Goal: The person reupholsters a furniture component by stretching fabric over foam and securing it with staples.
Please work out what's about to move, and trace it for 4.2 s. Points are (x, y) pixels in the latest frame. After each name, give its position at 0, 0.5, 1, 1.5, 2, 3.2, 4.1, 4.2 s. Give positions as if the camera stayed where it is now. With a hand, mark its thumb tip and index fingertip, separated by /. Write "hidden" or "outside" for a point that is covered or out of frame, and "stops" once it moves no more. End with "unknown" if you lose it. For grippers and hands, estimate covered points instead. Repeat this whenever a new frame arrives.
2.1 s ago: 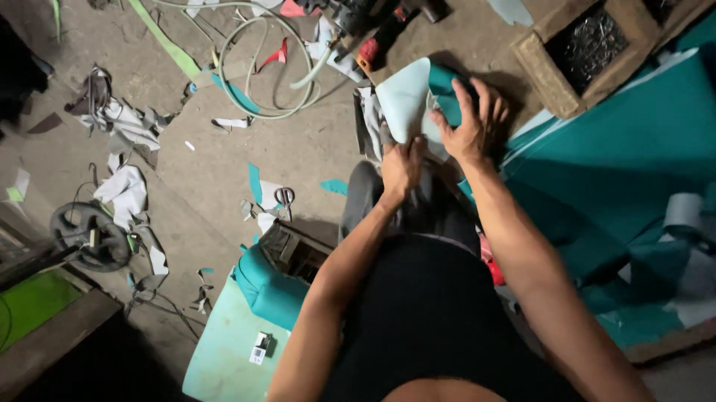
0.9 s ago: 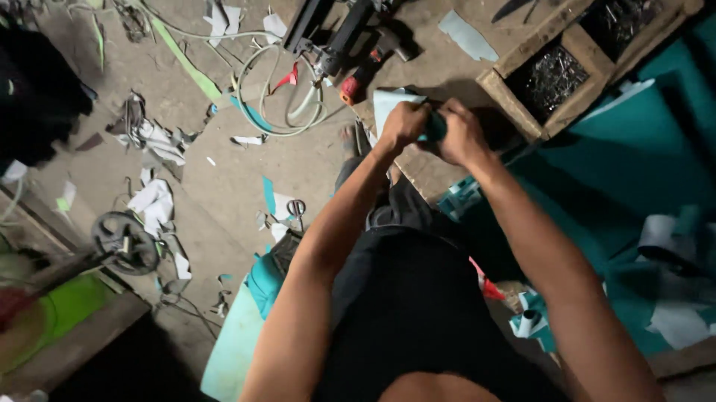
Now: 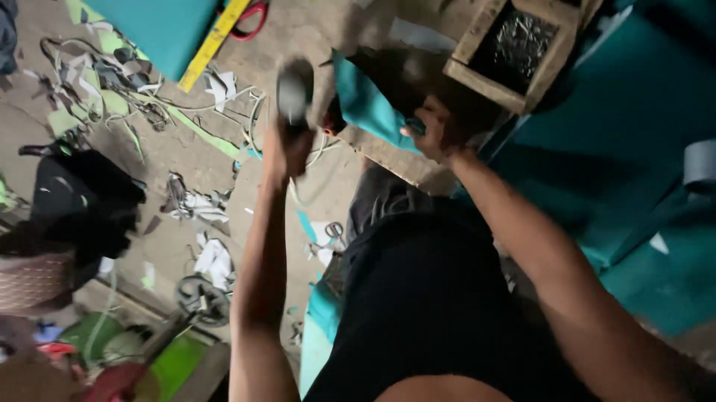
teal vinyl-covered furniture piece: (375, 106) (372, 101) (373, 105) (404, 106) (421, 103) (413, 124) stops
pneumatic staple gun: (295, 98) (369, 165) (389, 167) (320, 71) (319, 27) (335, 73) stops
left hand: (313, 126)/(286, 95) (379, 184)/(367, 187) (382, 189)/(377, 193) (315, 108)/(299, 82) (344, 51)/(314, 20) (395, 166)/(380, 160) (404, 171)/(409, 173) (406, 164)/(410, 169)
right hand: (404, 129)/(417, 123) (398, 127)/(414, 122) (400, 126)/(414, 121) (429, 134)/(437, 137) (450, 122)/(453, 131) (403, 163)/(406, 138) (417, 143)/(414, 125) (421, 144)/(415, 129)

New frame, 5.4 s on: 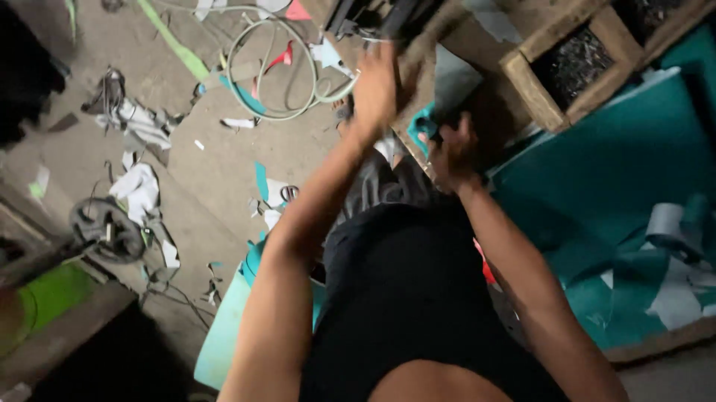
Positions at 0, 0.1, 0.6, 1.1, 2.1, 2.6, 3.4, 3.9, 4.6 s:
teal vinyl-covered furniture piece: (441, 103) (442, 105) (440, 107) (442, 109) (421, 103) (439, 101) (439, 102) stops
pneumatic staple gun: (383, 16) (380, 10) (361, 21) (394, 164) (364, 114) (383, 38) (367, 72) stops
left hand: (416, 68)/(400, 55) (409, 30)/outside (364, 66)/(357, 38) (391, 191)/(390, 179) (361, 145)/(347, 110) (405, 59)/(398, 16) (420, 138)/(446, 122) (428, 133)/(423, 126) (421, 155)/(412, 129)
right hand: (426, 139)/(435, 137) (426, 138)/(436, 135) (423, 136)/(438, 137) (437, 135)/(441, 134) (402, 151)/(432, 117) (443, 134)/(450, 114) (441, 149)/(446, 129) (429, 141)/(443, 120) (431, 137)/(449, 141)

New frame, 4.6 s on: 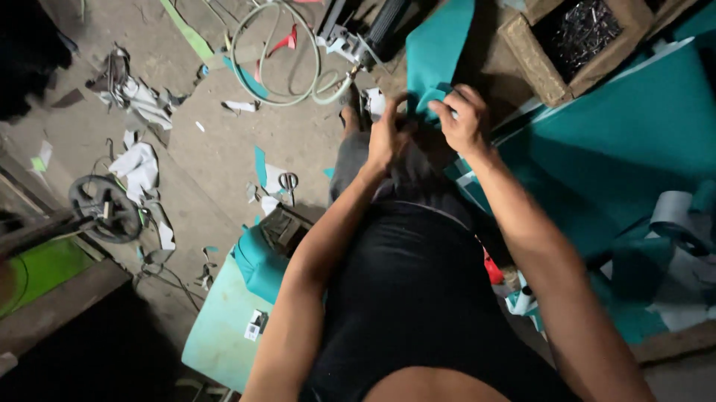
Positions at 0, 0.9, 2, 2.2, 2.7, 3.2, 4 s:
teal vinyl-covered furniture piece: (434, 74) (434, 71) (434, 60) (436, 59) (442, 55) (450, 51) (468, 52)
pneumatic staple gun: (367, 20) (367, 20) (367, 20) (367, 20) (367, 20) (367, 20) (386, 7)
left hand: (415, 127)/(407, 98) (413, 123)/(414, 112) (427, 118)/(420, 104) (428, 117)/(418, 103) (428, 118)/(413, 107) (429, 93)/(420, 81) (390, 56)/(382, 60)
right hand: (425, 104)/(443, 110) (414, 108)/(438, 98) (422, 94)/(442, 90) (424, 91)/(442, 87) (434, 98)/(448, 93) (435, 78)/(452, 86) (458, 89)/(463, 86)

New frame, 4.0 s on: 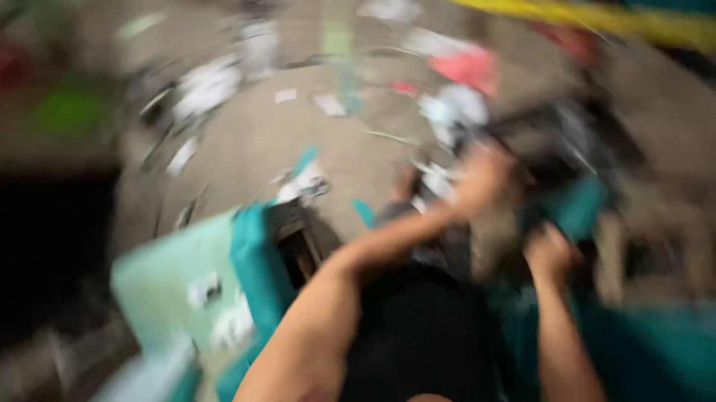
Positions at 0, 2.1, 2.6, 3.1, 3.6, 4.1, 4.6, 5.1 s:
teal vinyl-covered furniture piece: (568, 212) (542, 207) (554, 208) (600, 258) (544, 209) (505, 216) (524, 280) (500, 287)
pneumatic staple gun: (543, 145) (512, 231) (515, 230) (544, 128) (545, 138) stops
left hand: (507, 171)/(498, 168) (472, 236)/(477, 227) (479, 234)/(483, 220) (535, 163)/(550, 128) (527, 232)/(534, 208) (498, 240)/(493, 227) (519, 297)/(525, 282) (505, 327)/(491, 315)
right hand: (540, 232)/(545, 233) (523, 222)/(524, 217) (534, 216)/(536, 230) (569, 280)/(571, 283) (569, 238)/(570, 221) (485, 264)/(502, 271) (534, 294)/(544, 263) (515, 285)/(501, 275)

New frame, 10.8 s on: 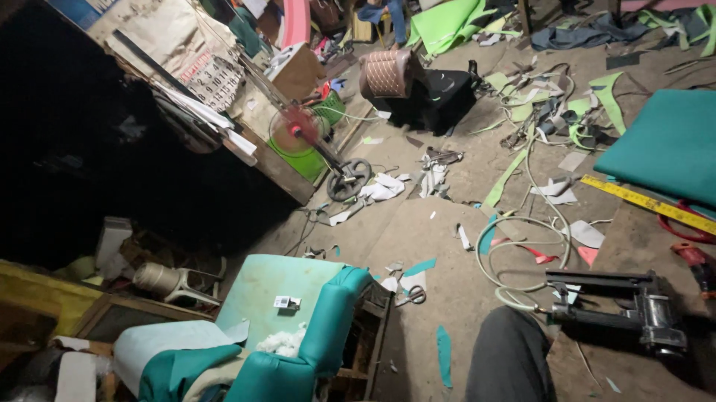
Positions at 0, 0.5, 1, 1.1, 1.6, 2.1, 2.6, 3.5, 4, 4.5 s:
teal vinyl-covered furniture piece: hidden hidden outside (670, 391) outside (670, 366) (665, 370) (704, 393) (680, 398) outside
pneumatic staple gun: (618, 310) (618, 310) (618, 310) (618, 310) (634, 304) (610, 333) (623, 335) (540, 318) (432, 292) (583, 260)

